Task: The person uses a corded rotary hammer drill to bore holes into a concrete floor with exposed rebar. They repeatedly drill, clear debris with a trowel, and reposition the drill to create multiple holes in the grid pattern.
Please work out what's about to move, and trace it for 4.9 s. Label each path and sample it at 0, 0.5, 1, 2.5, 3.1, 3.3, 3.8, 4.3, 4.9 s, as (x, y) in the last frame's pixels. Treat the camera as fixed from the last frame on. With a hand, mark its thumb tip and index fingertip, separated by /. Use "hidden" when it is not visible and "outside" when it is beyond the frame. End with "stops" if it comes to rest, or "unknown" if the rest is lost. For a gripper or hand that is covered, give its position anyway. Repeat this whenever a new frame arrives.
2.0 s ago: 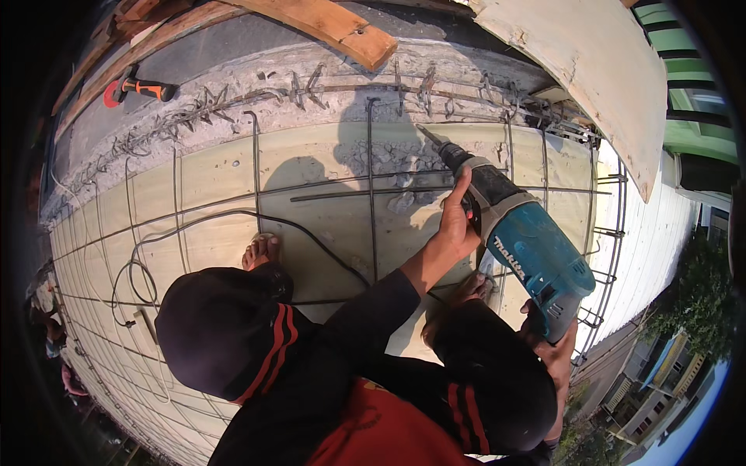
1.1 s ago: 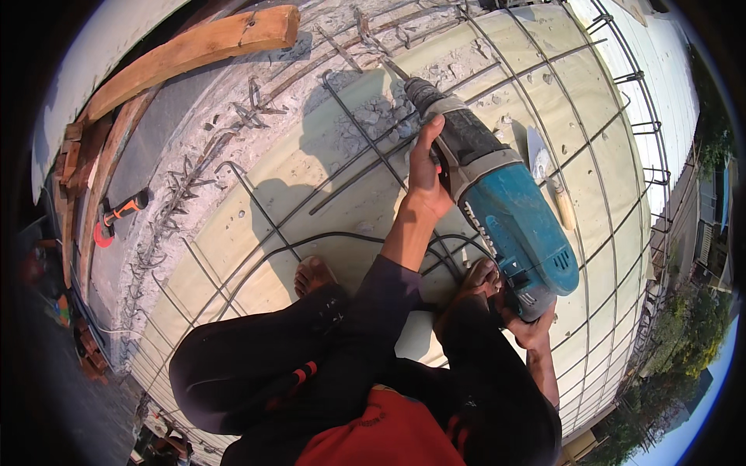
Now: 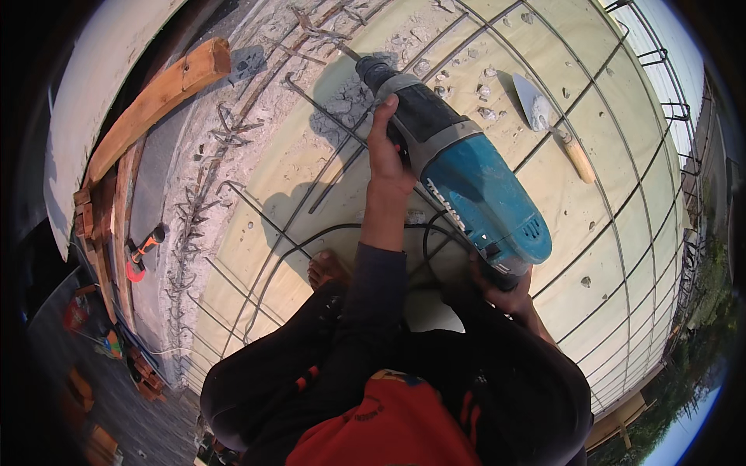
teal Makita rotary hammer drill: (460, 169) (449, 159) (439, 170) (434, 178) (433, 157) (431, 161) (458, 176) (464, 176) (412, 194)
left hand: (387, 97)/(412, 92) (383, 81)/(403, 81) (371, 95)/(397, 90) (361, 110)/(392, 101) (368, 83)/(390, 80) (369, 88)/(388, 84) (389, 107)/(411, 101) (394, 99)/(416, 96) (362, 120)/(385, 114)
right hand: (482, 283)/(483, 245) (468, 268)/(470, 240) (462, 291)/(461, 253) (458, 295)/(458, 266) (455, 272)/(457, 246) (454, 282)/(452, 254) (480, 297)/(469, 261) (484, 294)/(474, 257) (432, 300)/(429, 286)

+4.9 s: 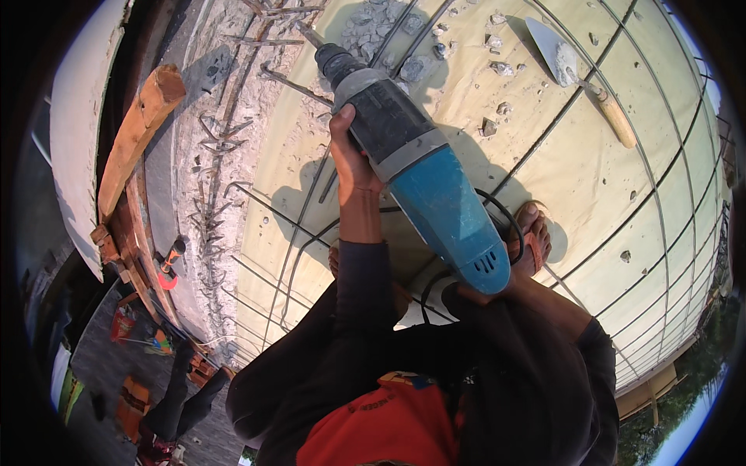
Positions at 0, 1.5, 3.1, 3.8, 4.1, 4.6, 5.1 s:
teal Makita rotary hammer drill: (420, 175) (472, 162) (269, 203) (318, 209) (310, 205) (311, 191) (326, 197)
left hand: (344, 103)/(374, 87) (329, 100)/(393, 76) (255, 141)/(301, 126) (263, 133)/(313, 118) (262, 128)/(313, 114) (260, 127)/(317, 112) unknown
right hand: (456, 285)/(452, 270) (522, 336)/(530, 301) (253, 334)/(254, 301) (310, 319)/(319, 296) (308, 302)/(315, 280) (315, 282)/(321, 261) (317, 295)/(326, 274)

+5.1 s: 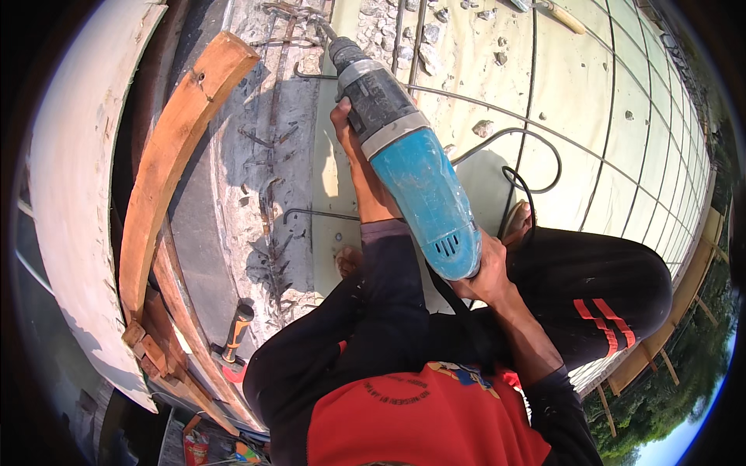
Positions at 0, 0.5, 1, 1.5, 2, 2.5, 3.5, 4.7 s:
teal Makita rotary hammer drill: (408, 163) (381, 157) (361, 176) (429, 219) (569, 120) (479, 95) (475, 102) (475, 102)
right hand: (446, 264)/(449, 230) (447, 256)/(446, 221) (431, 259)/(417, 215) (525, 320)/(511, 265) (621, 200)/(614, 171) (551, 93)/(536, 77) (323, 9)/(312, 14) (320, 25)/(319, 15)

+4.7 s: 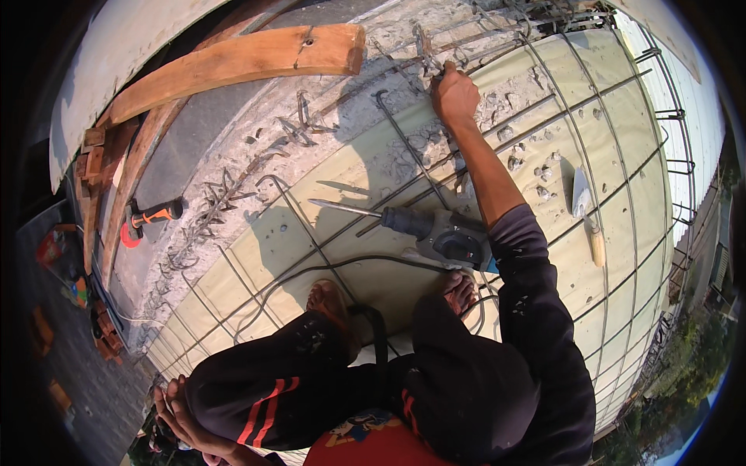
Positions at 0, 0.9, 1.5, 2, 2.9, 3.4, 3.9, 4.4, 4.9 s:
left hand: (177, 410)/(163, 387) (171, 401)/(158, 376) (170, 409)/(157, 377) (170, 407)/(160, 374) (185, 406)/(172, 378) (171, 409)/(153, 372) (173, 400)/(180, 376) (173, 382)/(169, 350) (184, 393)/(168, 363)
right hand: (439, 79)/(447, 71) (438, 88)/(430, 65) (431, 83)/(432, 74) (426, 83)/(429, 73) (422, 89)/(420, 72) (430, 97)/(430, 90) (423, 94)/(430, 87) (424, 138)/(416, 125) (594, 227)/(604, 207)

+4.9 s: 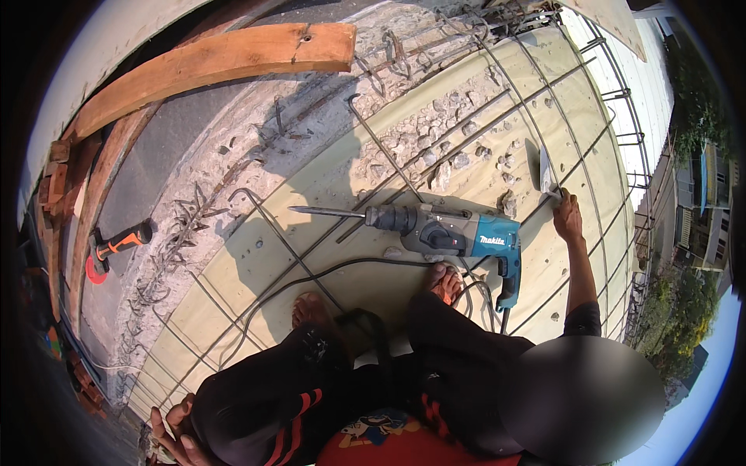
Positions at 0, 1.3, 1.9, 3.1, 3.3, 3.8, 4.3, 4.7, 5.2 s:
wooden-handled trowel: (551, 186) (449, 84) (444, 86) (449, 86) (456, 81) (444, 81) (453, 70) (437, 77) (440, 79)
left hand: (190, 440)/(163, 409) (196, 461)/(167, 424) outside/(164, 433) (248, 438)/(217, 385) (336, 307)/(327, 263) (400, 129)/(393, 117) (398, 127)/(394, 117) (406, 142)/(406, 132) (421, 150)/(411, 139)
right hand: (558, 205)/(564, 185) (475, 117)/(474, 93) (472, 120)/(472, 102) (480, 99)/(483, 102) (476, 99)/(479, 104) (477, 110)/(475, 105) (491, 91)/(488, 90) (480, 95)/(481, 95) (485, 107)/(483, 104)

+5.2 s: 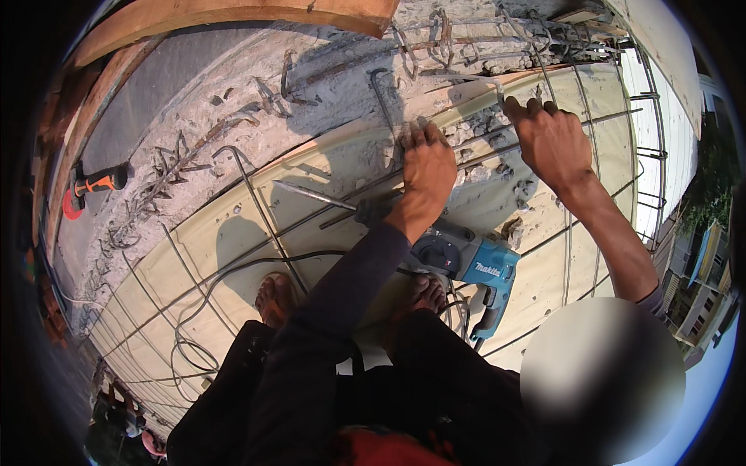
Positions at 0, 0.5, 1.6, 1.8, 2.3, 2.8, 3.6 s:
wooden-handled trowel: (484, 80) (466, 95) (447, 88) (451, 89) (447, 81) (471, 87) (459, 90)
left hand: (438, 149)/(431, 135) (445, 148)/(430, 124) (450, 153)/(442, 126) (454, 156)/(447, 129) (459, 156)/(450, 126) (462, 162)/(445, 130) (456, 160)/(440, 128)
right hand: (523, 126)/(521, 122) (508, 149)/(496, 122) (478, 135)/(478, 133) (468, 127)/(473, 122) (469, 132)/(472, 130) (496, 121)/(503, 122) (474, 150)/(475, 122)

